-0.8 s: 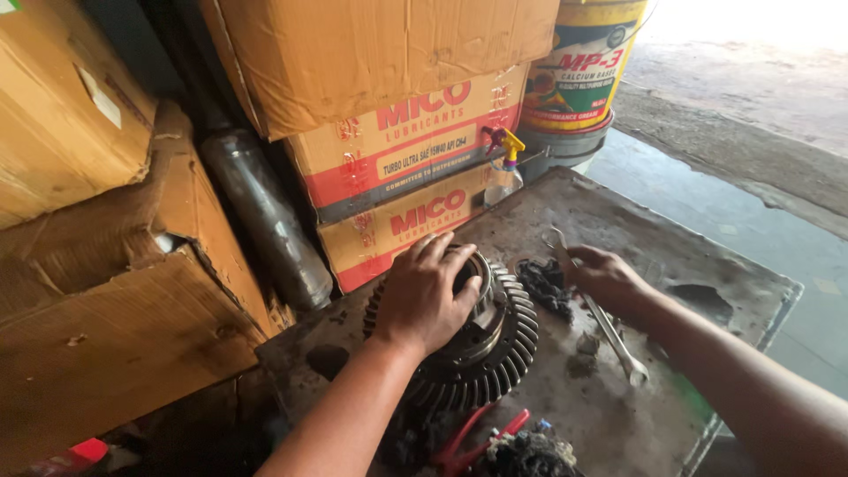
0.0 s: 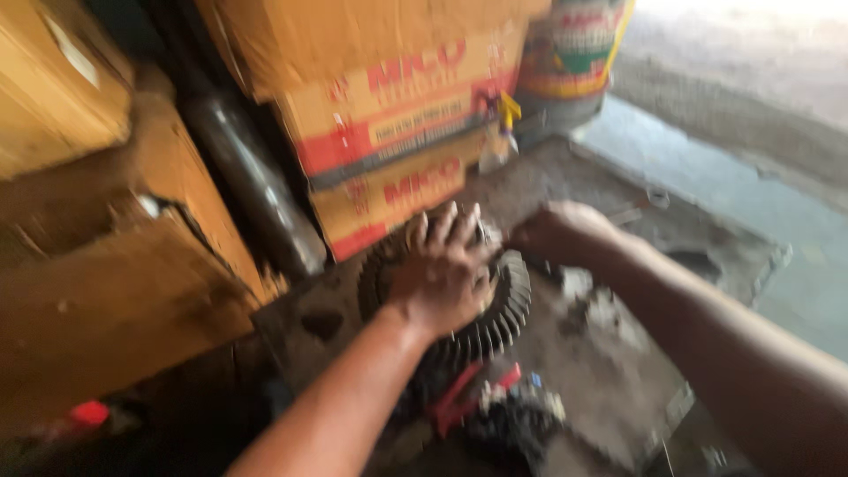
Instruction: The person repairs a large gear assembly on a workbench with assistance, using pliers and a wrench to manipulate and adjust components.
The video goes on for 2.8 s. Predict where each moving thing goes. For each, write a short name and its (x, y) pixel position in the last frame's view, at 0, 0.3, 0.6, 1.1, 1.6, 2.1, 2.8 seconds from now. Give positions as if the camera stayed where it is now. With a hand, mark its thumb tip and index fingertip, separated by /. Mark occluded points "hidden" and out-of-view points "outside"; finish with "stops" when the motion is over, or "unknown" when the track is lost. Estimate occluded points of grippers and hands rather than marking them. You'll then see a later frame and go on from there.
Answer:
steel combination wrench: (583, 225) (572, 286) (576, 271) (586, 236) (566, 278) (572, 257) (573, 271)
left hand: (491, 282)/(496, 236) (492, 276)/(495, 238) (495, 273)/(498, 236) (498, 274)/(496, 250) (496, 274)/(499, 241) (495, 272)/(494, 249) (481, 251)/(496, 242)
right hand: (514, 243)/(514, 247) (500, 248)/(513, 276) (509, 239)/(522, 267) (504, 242)/(510, 238) (510, 245)/(514, 262) (508, 241)/(515, 238) (510, 244)/(519, 245)

